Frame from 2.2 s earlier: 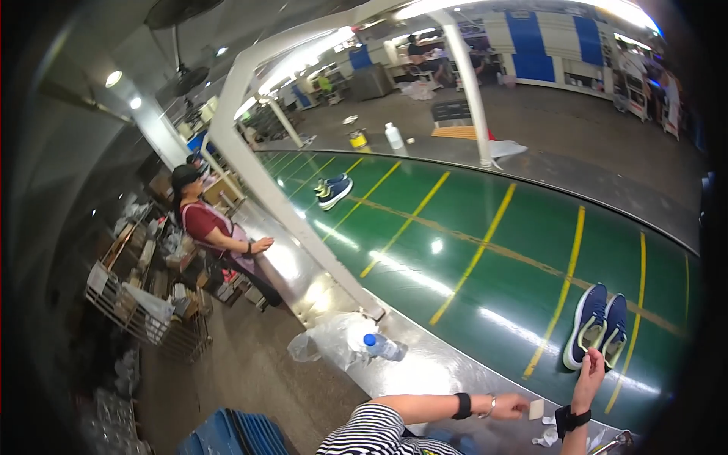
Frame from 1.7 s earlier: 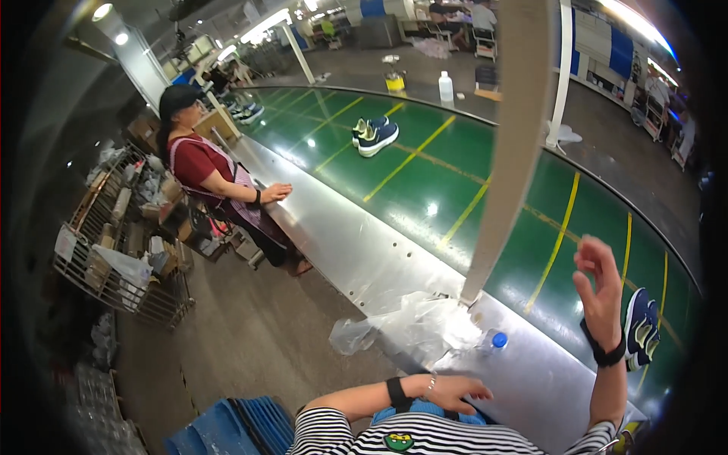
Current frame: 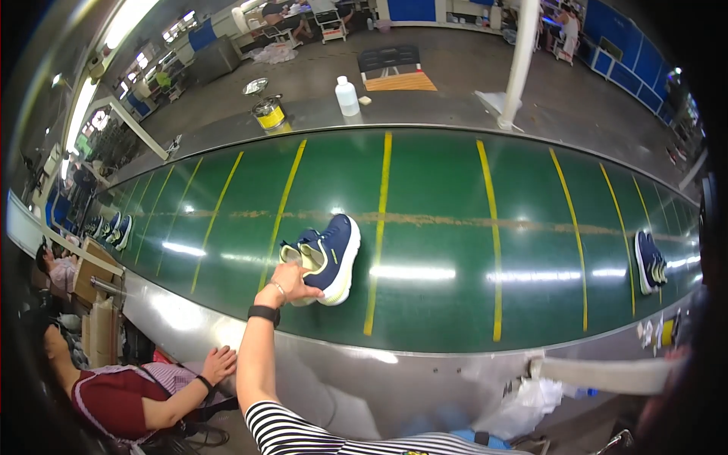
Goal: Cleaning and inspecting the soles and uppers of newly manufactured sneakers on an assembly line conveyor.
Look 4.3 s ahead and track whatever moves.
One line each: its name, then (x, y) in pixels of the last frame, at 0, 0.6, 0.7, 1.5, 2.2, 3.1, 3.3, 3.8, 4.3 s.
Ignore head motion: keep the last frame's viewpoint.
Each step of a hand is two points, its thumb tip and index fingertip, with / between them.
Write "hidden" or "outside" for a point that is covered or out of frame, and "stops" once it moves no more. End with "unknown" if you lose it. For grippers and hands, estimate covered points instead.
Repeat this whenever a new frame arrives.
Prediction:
navy sneaker with white sole: (303, 259) outside outside (599, 343) (613, 349) stops
navy sneaker with white sole: (333, 259) outside outside (618, 357) (637, 347) (627, 356) (628, 355) stops
small white cleaning pad: hidden hidden hidden (657, 335) (656, 329) (645, 354) (641, 345) (643, 347) hidden
left hand: (322, 298)/(312, 274) outside outside (592, 391)/(590, 381) (618, 375)/(622, 357) (614, 368)/(599, 355) stops

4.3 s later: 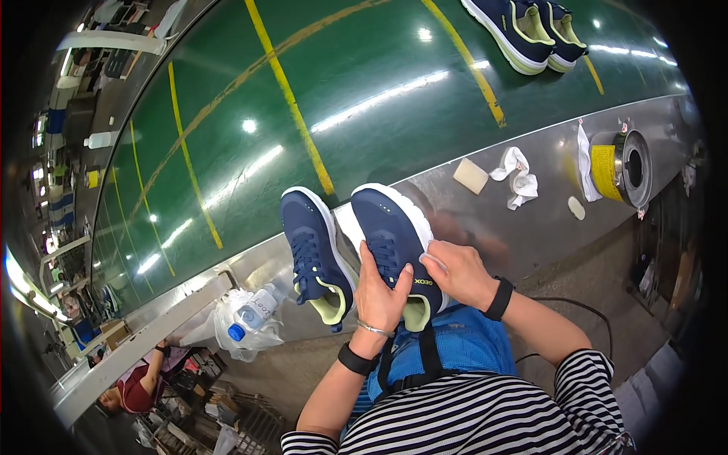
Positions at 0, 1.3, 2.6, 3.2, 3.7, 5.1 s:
right hand: (423, 254)/(429, 251) (426, 257)/(433, 255) (419, 246)/(426, 242) (420, 252)/(428, 248) (419, 245)/(426, 240) (440, 243)/(431, 240)

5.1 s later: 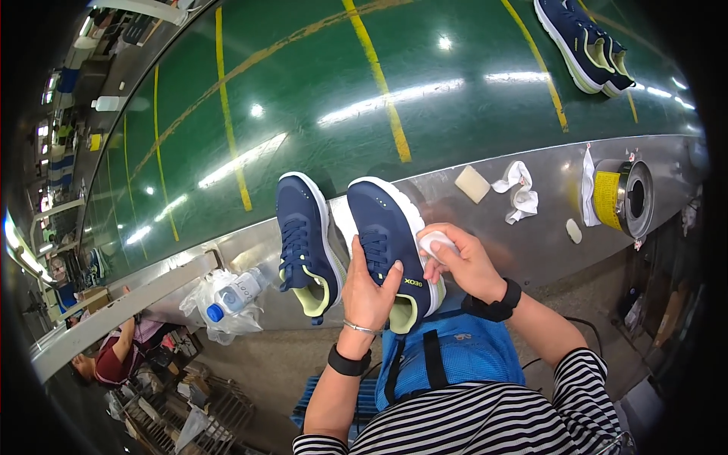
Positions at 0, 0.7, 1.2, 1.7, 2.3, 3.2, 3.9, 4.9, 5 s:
small white cleaning pad: (436, 241) (414, 228) hidden hidden hidden (443, 226) (428, 259) (546, 194) (548, 190)
left hand: (399, 266)/(355, 236) (402, 265)/(357, 234) (399, 265)/(358, 237) (401, 265)/(359, 236) (400, 264)/(358, 236) (399, 263)/(356, 234) (397, 261)/(355, 235) (393, 250)/(353, 230) (401, 252)/(359, 228)
right hand: (433, 247)/(424, 243) (407, 237)/(415, 234) (415, 254)/(425, 253) (408, 238)/(416, 237) (417, 255)/(426, 252) (429, 248)/(433, 245) (420, 264)/(430, 262) (546, 188)/(548, 175) (545, 192)/(552, 172)

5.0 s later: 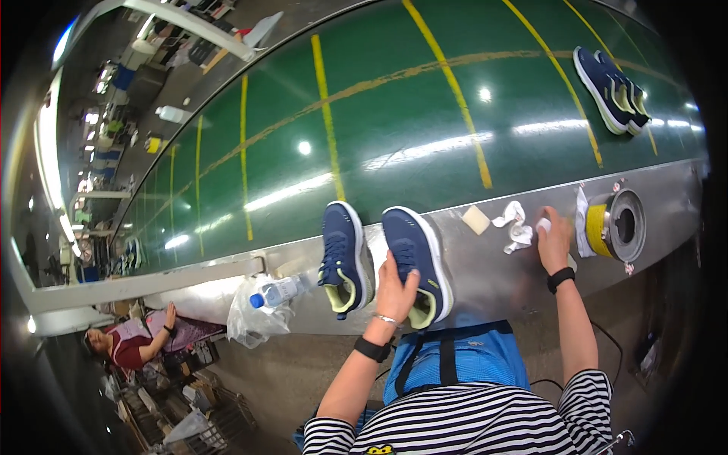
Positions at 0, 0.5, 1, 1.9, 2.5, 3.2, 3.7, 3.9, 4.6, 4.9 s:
navy sneaker with white sole: (345, 257) (345, 257) (368, 256) (384, 261) (383, 259) (385, 261) (369, 269) (364, 268) (352, 270) (349, 275)
navy sneaker with white sole: (416, 264) (411, 262) (428, 263) (411, 259) (410, 262) (422, 265) (431, 263) stops
crumpled white rag: (514, 226) (514, 226) (514, 226) (514, 226) (514, 226) (514, 226) (513, 226) (534, 250) (623, 233) (617, 235)
left hand: (415, 271)/(385, 251) (373, 293)/(336, 269) (353, 286)/(359, 273) (372, 285)/(381, 274) (373, 279)/(379, 267) (371, 288)/(374, 277) (359, 294)/(362, 287) (360, 290)/(363, 280) (345, 281)/(345, 271) (334, 296)/(331, 285)
right hand: (543, 229)/(549, 210) (448, 288)/(450, 253) (459, 277)/(457, 260) (450, 274)/(445, 255) (448, 273)/(444, 257) (461, 281)/(460, 273) (519, 240)/(525, 235) (539, 252)/(542, 251) (622, 230)/(622, 225) (615, 231)/(615, 227)

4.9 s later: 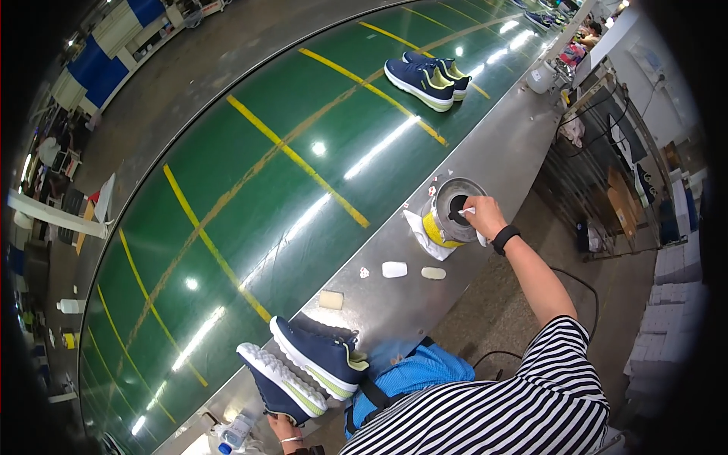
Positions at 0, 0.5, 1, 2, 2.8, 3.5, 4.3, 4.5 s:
navy sneaker with white sole: (280, 384) (297, 367) (302, 383) stops
crumpled white rag: (470, 214) (423, 268) (270, 369) (253, 353) (296, 397) (296, 381) (284, 376) (286, 380)
left hand: (280, 408)/(272, 400) (297, 385)/(274, 374) (300, 393)/(273, 373) stops
right hand: (467, 212)/(465, 208) (427, 249)/(426, 243) (277, 363)/(275, 359) (265, 343)/(264, 343) (315, 391)/(305, 388) (305, 375)/(304, 374) (294, 371)/(293, 368) (302, 377)/(297, 375)

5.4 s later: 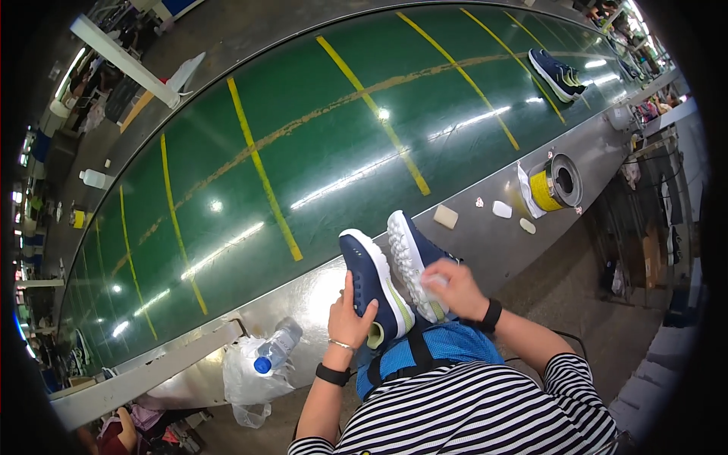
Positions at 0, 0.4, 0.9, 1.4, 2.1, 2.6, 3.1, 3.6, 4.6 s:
navy sneaker with white sole: (374, 287) (380, 272) (380, 272) (380, 272) (380, 272) (380, 272) (366, 280) (374, 292) (357, 300)
navy sneaker with white sole: (419, 259) (426, 261) (429, 257) (428, 256) (422, 260) (429, 264) (421, 268) (434, 267) (433, 270)
crumpled white rag: (433, 280) (422, 220) (405, 216) (413, 206) (416, 247) (481, 233) (497, 223) stops
left hand: (373, 304)/(347, 272) (441, 297)/(419, 258) (450, 295)/(427, 252) (449, 293)/(431, 253) (442, 301)/(403, 264) (417, 301)/(400, 268) (369, 313)/(357, 296) (373, 314)/(369, 297) (352, 323)/(350, 309)
right hand: (425, 286)/(425, 280) (414, 224)/(415, 218) (405, 220)/(404, 215) (408, 212)/(412, 206) (422, 249)/(419, 245) (479, 238)/(478, 229) (446, 275)/(435, 252) (440, 284)/(427, 272) (450, 283)/(438, 251)

